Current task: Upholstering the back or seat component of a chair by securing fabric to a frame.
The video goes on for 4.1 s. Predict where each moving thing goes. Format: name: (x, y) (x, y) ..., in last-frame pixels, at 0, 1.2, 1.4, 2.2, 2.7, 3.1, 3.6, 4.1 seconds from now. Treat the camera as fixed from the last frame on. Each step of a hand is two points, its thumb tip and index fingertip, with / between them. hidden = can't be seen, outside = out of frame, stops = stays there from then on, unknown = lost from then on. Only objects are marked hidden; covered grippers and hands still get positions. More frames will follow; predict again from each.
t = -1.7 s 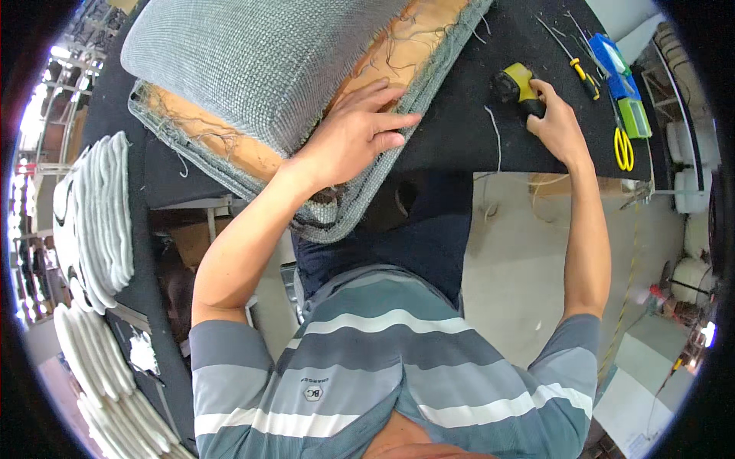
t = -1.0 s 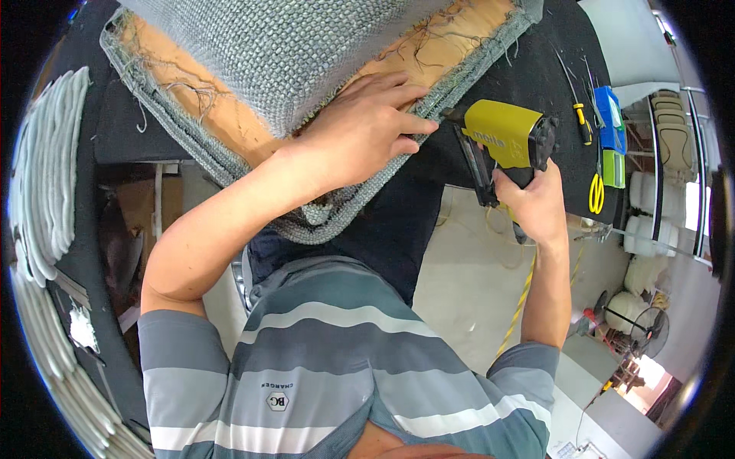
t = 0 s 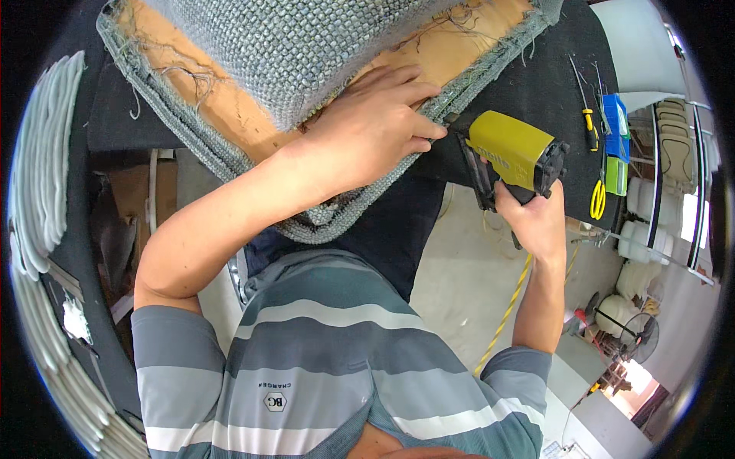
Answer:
yellow pneumatic staple gun: (510, 161) (497, 170) (496, 166) (487, 175) (485, 187) (484, 184) (474, 196) (475, 197)
left hand: (419, 144)/(438, 129) (418, 141)/(408, 124) (410, 152)/(413, 133) (396, 168)/(411, 149) (397, 169)/(407, 154) (382, 180)/(396, 161) (382, 181)/(395, 163) (372, 186)/(387, 169)
right hand: (498, 185)/(495, 154) (488, 195)/(484, 166) (485, 192)/(481, 162) (478, 204)/(473, 174) (476, 212)/(472, 187) (472, 210)/(470, 182) (468, 223)/(465, 200) (464, 219)/(462, 191)

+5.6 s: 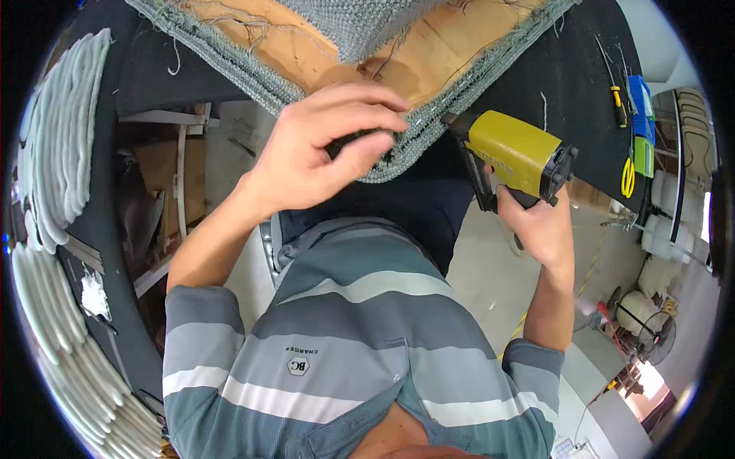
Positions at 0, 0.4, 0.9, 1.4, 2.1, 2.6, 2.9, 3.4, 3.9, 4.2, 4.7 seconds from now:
gray upholstered chair cushion with wooden frame: (356, 37) (352, 31) outside outside hidden hidden hidden hidden hidden hidden outside
yellow pneumatic staple gun: (511, 163) (552, 162) (571, 97) (598, 91) stops
left hand: (379, 139)/(395, 122) (378, 183)/(403, 153) (314, 185)/(319, 163) (357, 104)/(346, 77) unknown
right hand: (499, 191)/(496, 159) (538, 186)/(543, 152) (561, 106)/(575, 88) (554, 100)/(570, 88) (553, 102)/(569, 89) (577, 90)/(588, 80) (581, 97)/(585, 87) (577, 96)/(580, 88) unknown

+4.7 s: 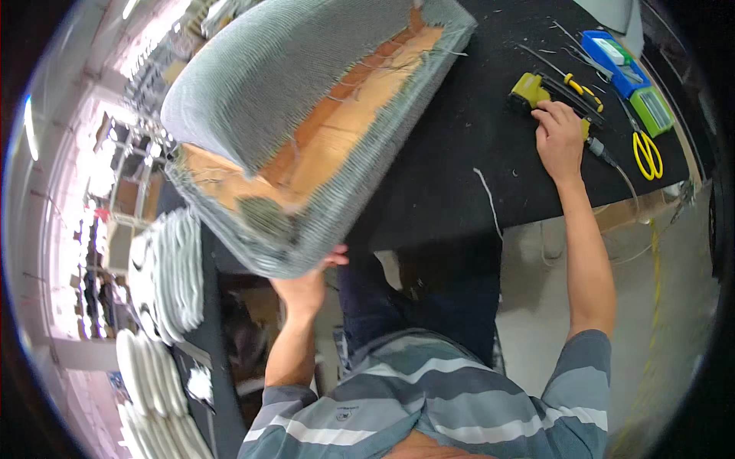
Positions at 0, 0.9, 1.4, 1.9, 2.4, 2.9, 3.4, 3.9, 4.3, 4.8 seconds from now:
gray upholstered chair cushion with wooden frame: (310, 115) (341, 177) (348, 181) (363, 184) (373, 175) (375, 175) (378, 183) (378, 185) (378, 189) (371, 200)
yellow and black screwdriver: (570, 79) (570, 79) (570, 79) (597, 106) (518, 257) (498, 274) (466, 270) (474, 263) (451, 262) (485, 270)
left hand: (327, 245)/(327, 237) (393, 275)/(387, 252) (384, 267)/(387, 251) (365, 276)/(371, 262) (376, 284)/(377, 270) (383, 288)/(378, 269) stops
right hand: (542, 123)/(536, 112) (507, 132)/(488, 117) (597, 84)/(599, 78) (602, 132)/(598, 108) (533, 280)/(525, 240) (524, 293)/(491, 258) (508, 291)/(452, 246) (514, 286)/(469, 241) (502, 281)/(440, 237) (516, 288)/(486, 246)

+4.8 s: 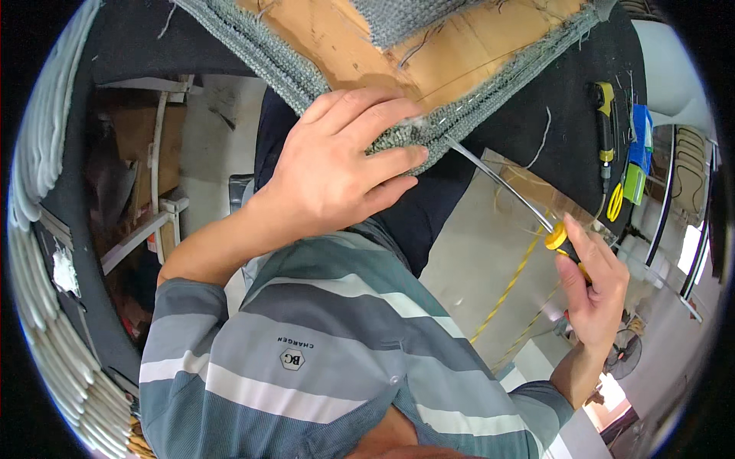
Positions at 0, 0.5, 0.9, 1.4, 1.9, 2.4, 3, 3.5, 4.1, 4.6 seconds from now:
gray upholstered chair cushion with wooden frame: (396, 40) (396, 39) (386, 45) (392, 34) (393, 29) (390, 27) (388, 29) (387, 28) (389, 27) (386, 8)
yellow and black screwdriver: (554, 233) (571, 232) (547, 233) (524, 231) (526, 228) (535, 228) (538, 227) (524, 222) (516, 226) (488, 226)
right hand: (564, 262)/(570, 216) (592, 271)/(588, 210) (552, 261)/(559, 219) (525, 253)/(535, 219) (527, 247)/(539, 216) (539, 247)/(550, 214) (540, 249)/(553, 214) (529, 244)/(529, 215) (522, 245)/(522, 221) (507, 226)/(484, 241)

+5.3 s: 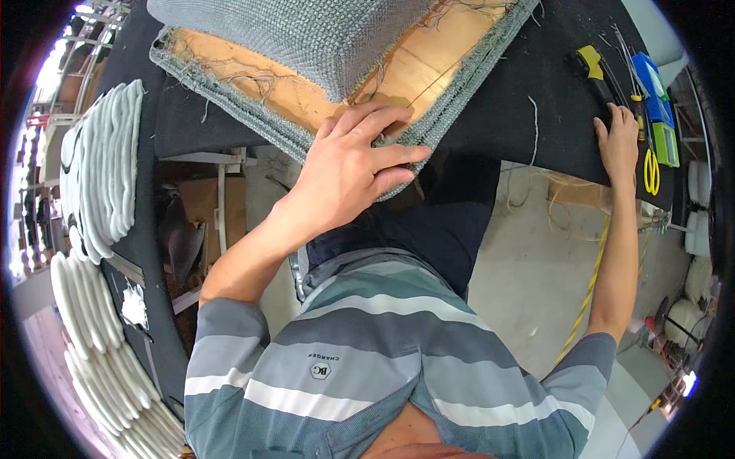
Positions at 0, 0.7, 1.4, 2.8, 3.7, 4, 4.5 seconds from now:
gray upholstered chair cushion with wooden frame: (339, 60) (341, 69) (347, 81) (340, 66) (348, 81) stops
yellow pneumatic staple gun: (597, 78) (589, 83) (532, 166) (562, 76) (508, 177) (501, 179) (494, 190)
left hand: (404, 178)/(421, 151) (401, 185)/(419, 161) (407, 194)/(426, 167) (400, 190)/(416, 165) (408, 196)/(423, 169) (409, 196)/(422, 170) (408, 193)/(416, 172)
right hand: (604, 115)/(615, 101) (594, 120)/(602, 89) (543, 201)/(542, 168) (566, 99)/(579, 83) (517, 216)/(516, 186) (515, 216)/(510, 191) (506, 229)/(503, 206)

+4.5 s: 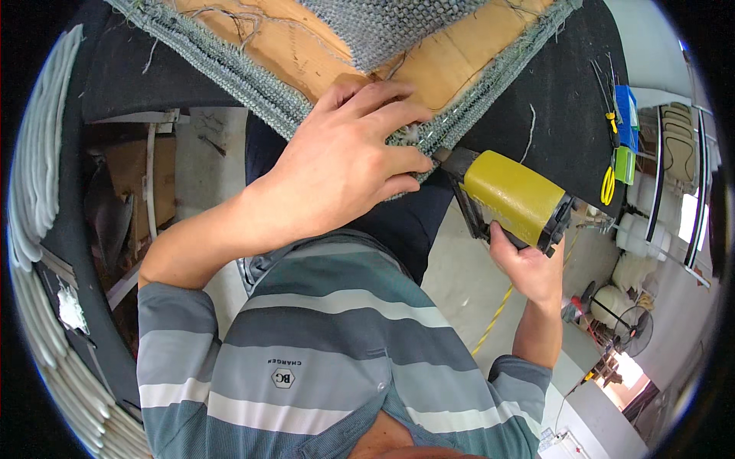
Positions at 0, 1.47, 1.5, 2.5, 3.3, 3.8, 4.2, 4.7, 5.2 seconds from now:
gray upholstered chair cushion with wooden frame: (354, 46) (357, 51) (356, 51) (364, 48) (369, 53) outside outside outside (523, 14)
yellow pneumatic staple gun: (511, 204) (501, 223) (501, 223) (491, 229) (485, 240) (574, 155) (576, 118) (596, 128) (596, 128)
left hand: (404, 186)/(418, 164) (376, 209)/(396, 191) (374, 207)/(394, 190) (390, 191)/(395, 208) (394, 192)/(397, 211) (346, 179)/(349, 173) (343, 145)/(351, 155) (550, 82)/(493, 89) (498, 141)/(510, 134)
right hand: (492, 229)/(495, 208) (479, 246)/(483, 223) (479, 248)/(483, 224) (466, 254)/(470, 229) (457, 262)/(459, 236) (549, 173)/(566, 143) (553, 117)/(571, 106) (571, 117)/(590, 114) (584, 127)/(593, 122)

